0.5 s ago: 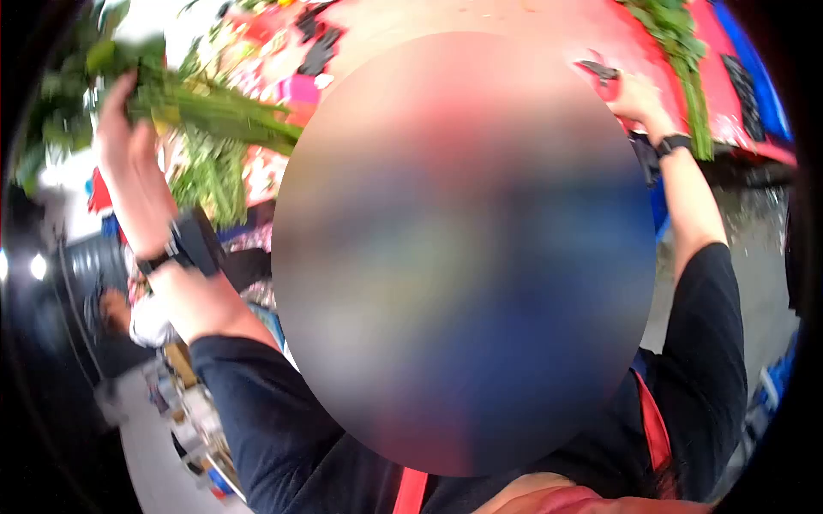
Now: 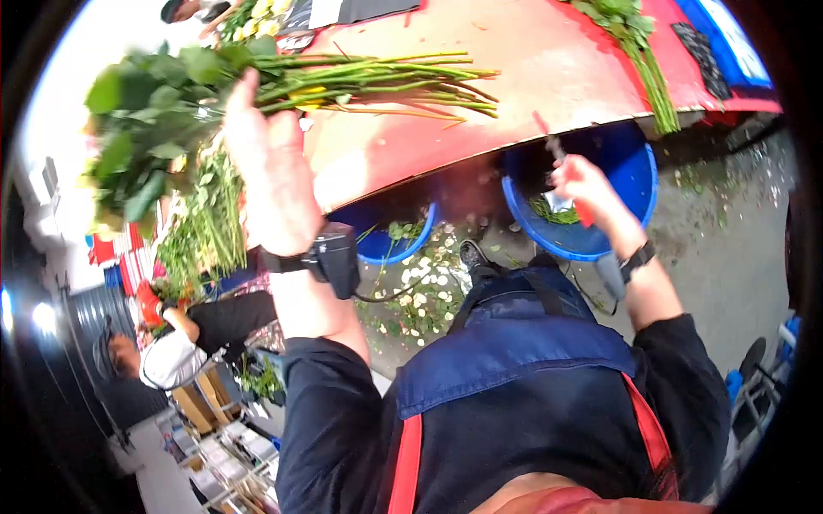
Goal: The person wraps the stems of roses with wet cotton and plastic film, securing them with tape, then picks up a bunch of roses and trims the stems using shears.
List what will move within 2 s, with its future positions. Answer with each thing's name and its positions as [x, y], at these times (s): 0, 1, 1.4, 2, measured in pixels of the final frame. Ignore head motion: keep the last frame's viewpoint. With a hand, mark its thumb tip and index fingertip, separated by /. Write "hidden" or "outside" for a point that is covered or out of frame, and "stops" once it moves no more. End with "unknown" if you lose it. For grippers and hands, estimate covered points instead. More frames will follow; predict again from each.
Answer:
bunch of white roses: [244, 103] [440, 134] [451, 137] [457, 137]
red-handled shears: [566, 170] [572, 222] [565, 221] [568, 210]
left hand: [257, 76]/[256, 64] [466, 121]/[470, 119] [472, 127]/[481, 122] [477, 125]/[484, 120]
right hand: [560, 188]/[556, 166] [564, 219]/[560, 215] [557, 223]/[556, 221] [561, 207]/[557, 205]

